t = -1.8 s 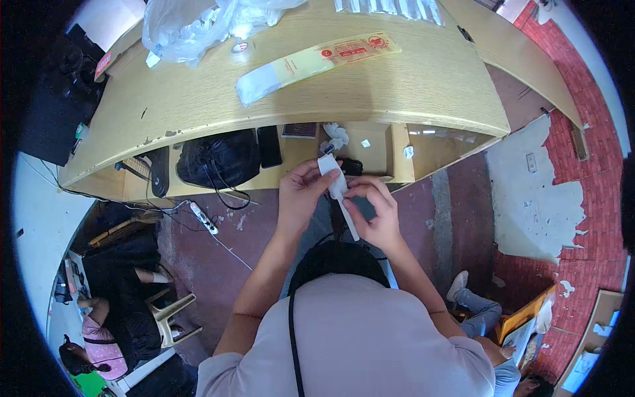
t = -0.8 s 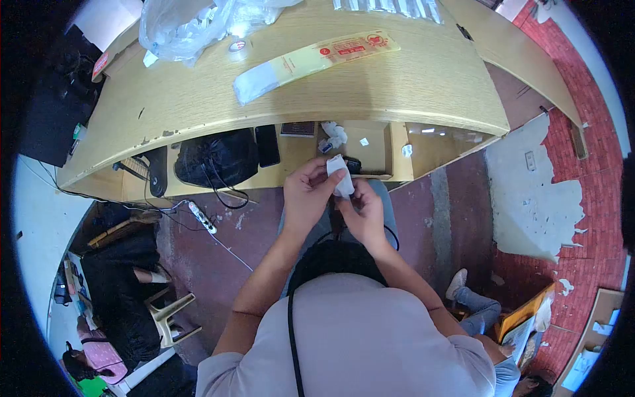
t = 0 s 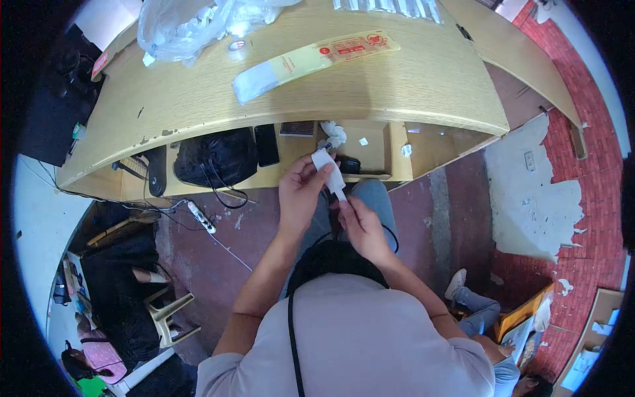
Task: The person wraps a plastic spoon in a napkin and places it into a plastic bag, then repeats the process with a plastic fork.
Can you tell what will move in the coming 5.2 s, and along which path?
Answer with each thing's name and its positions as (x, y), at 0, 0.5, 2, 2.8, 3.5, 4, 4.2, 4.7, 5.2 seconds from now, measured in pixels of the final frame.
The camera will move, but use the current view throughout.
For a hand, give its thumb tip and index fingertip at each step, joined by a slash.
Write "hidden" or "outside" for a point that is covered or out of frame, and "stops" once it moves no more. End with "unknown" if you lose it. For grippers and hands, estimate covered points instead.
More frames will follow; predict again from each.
left hand: (328, 167)/(326, 155) (330, 168)/(325, 143) (302, 172)/(325, 160) (316, 171)/(315, 169) (329, 178)/(322, 162) (326, 178)/(321, 164) (325, 176)/(321, 165) (323, 176)/(318, 164) (320, 174)/(315, 162)
right hand: (342, 205)/(339, 207) (334, 204)/(329, 217) (345, 209)/(340, 227) (346, 204)/(336, 218) (340, 204)/(336, 215) (338, 206)/(333, 215) (337, 207)/(333, 217) (334, 207)/(330, 218) (332, 207)/(327, 215)

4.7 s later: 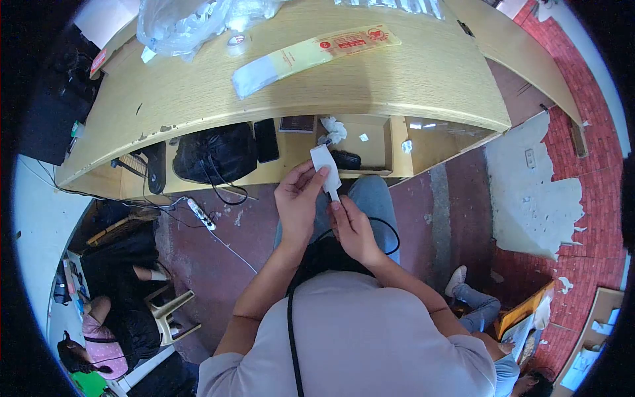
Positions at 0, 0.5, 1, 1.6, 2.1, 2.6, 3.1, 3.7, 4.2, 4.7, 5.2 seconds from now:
white plastic cutlery wrapped in a napkin: (330, 184) (329, 182) (330, 183) (330, 182) (327, 184) (332, 189) (334, 194) (336, 196) (339, 198) (345, 210) (341, 53)
left hand: (324, 171)/(319, 160) (321, 170)/(316, 158) (317, 168)/(317, 160) (319, 169)/(319, 160) (323, 169)/(319, 159) (328, 171)/(325, 160) (331, 184)/(327, 172) (335, 191)/(331, 180) (335, 193)/(331, 184) (332, 207)/(330, 189) (243, 78)/(238, 74)
right hand: (335, 203)/(330, 214) (332, 203)/(327, 211) (332, 202)/(327, 211) (333, 201)/(329, 211) (330, 203)/(325, 211) (352, 194)/(354, 181) (342, 187)/(345, 163) (343, 194)/(340, 175) (340, 197)/(340, 177) (346, 208)/(347, 197) (324, 37)/(326, 38)

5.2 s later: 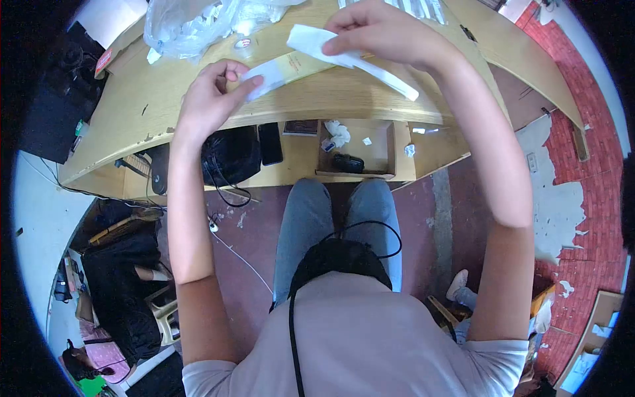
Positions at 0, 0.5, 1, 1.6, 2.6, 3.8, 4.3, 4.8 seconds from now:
white plastic cutlery wrapped in a napkin: (347, 59) (324, 58) (322, 58) (287, 57) (240, 83) (382, 222) (412, 198) (404, 197)
clear plastic sleeve: hidden (278, 72) (275, 71) (277, 73) (271, 74) (362, 205) (371, 206) (347, 191)
left hand: (250, 82)/(245, 77) (246, 64)/(238, 62) (234, 63)/(231, 74) (232, 59)/(248, 60) (247, 104)/(240, 97) (353, 257)/(358, 222) (328, 224)/(334, 224) (301, 207)/(303, 203)
right hand: (330, 43)/(333, 44) (304, 46)/(314, 51) (303, 47)/(312, 52) (258, 50)/(264, 42) (217, 86)/(222, 83) (393, 210)/(378, 196) (429, 185)/(419, 173) (420, 186)/(411, 177)

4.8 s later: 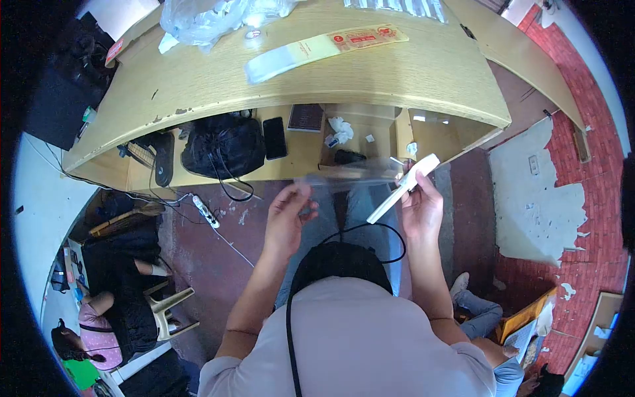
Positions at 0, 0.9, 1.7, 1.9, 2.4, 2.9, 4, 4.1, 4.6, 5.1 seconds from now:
white plastic cutlery wrapped in a napkin: (406, 185) (392, 191) (381, 154) (374, 157) (368, 172) (370, 170) (370, 166) (368, 166) stops
clear plastic sleeve: (349, 177) (355, 187) (350, 203) (349, 202) (346, 203) (350, 197) (354, 191) (353, 190) (357, 187) (356, 186)
left hand: (303, 191)/(306, 188) (332, 196)/(324, 188) (361, 205)/(349, 192) (361, 202)/(348, 187) (364, 193)/(350, 179) (368, 190)/(357, 170) (356, 175)/(355, 166) (354, 174)/(351, 165) (363, 174)/(354, 160) (363, 174)/(351, 154)
right hand: (422, 173)/(413, 165) (399, 186)/(388, 175) (391, 145)/(384, 130) (379, 151)/(372, 136) (375, 163)/(368, 148) (375, 159)/(371, 144) (375, 157)/(374, 146) (372, 159)/(371, 148) stops

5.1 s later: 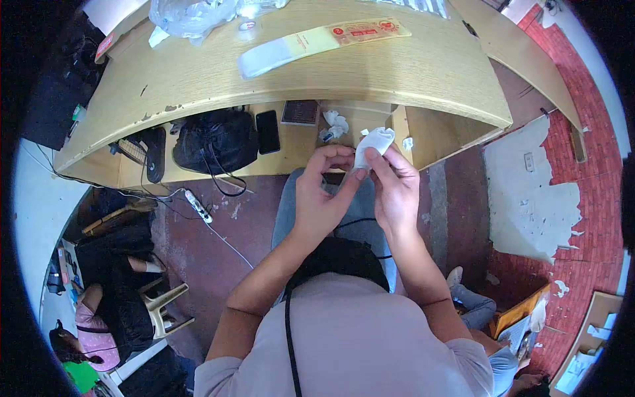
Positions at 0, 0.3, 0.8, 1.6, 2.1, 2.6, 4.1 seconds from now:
clear plastic sleeve: (354, 186) (356, 185) (354, 184) (344, 182) (354, 179) (353, 176) (349, 172)
left hand: (361, 174)/(349, 153) (359, 174)/(346, 161) (350, 169)/(345, 163) (355, 171)/(344, 158) (351, 168)/(346, 162) (355, 168)/(347, 155) (350, 163)/(349, 149)

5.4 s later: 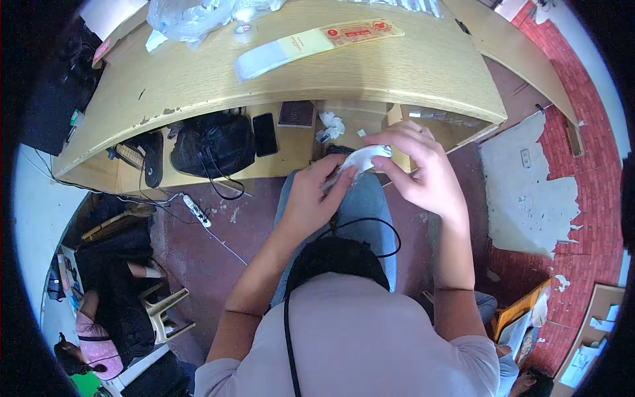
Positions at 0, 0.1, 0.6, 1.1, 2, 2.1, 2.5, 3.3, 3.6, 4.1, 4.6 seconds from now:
white plastic cutlery wrapped in a napkin: (348, 167) (346, 168) (344, 168) (358, 169) (342, 193) (342, 196) (345, 183) (358, 190) (359, 191) (353, 191) (353, 193)
clear plastic sleeve: (342, 176) (341, 177) (339, 175) (349, 182) (342, 193) (342, 194) (348, 177) (361, 186) (365, 187) (355, 187) (354, 191)
left hand: (353, 172)/(351, 165) (352, 174)/(352, 165) (357, 169)/(353, 156) (356, 162)/(366, 164) (349, 157)/(359, 163) (350, 158)/(360, 163) (352, 178)/(357, 164) (361, 202)/(368, 195) (355, 198)/(363, 190) (363, 195)/(370, 190) (361, 200)/(363, 179)
right hand: (384, 161)/(376, 138) (383, 161)/(375, 144) (372, 157)/(373, 144) (377, 147)/(385, 134) (362, 169)/(363, 159) (364, 166)/(366, 156) (368, 170)/(377, 163) (388, 195)/(388, 186) (381, 190)/(382, 179) (379, 164)/(383, 151) (382, 180)/(382, 176)

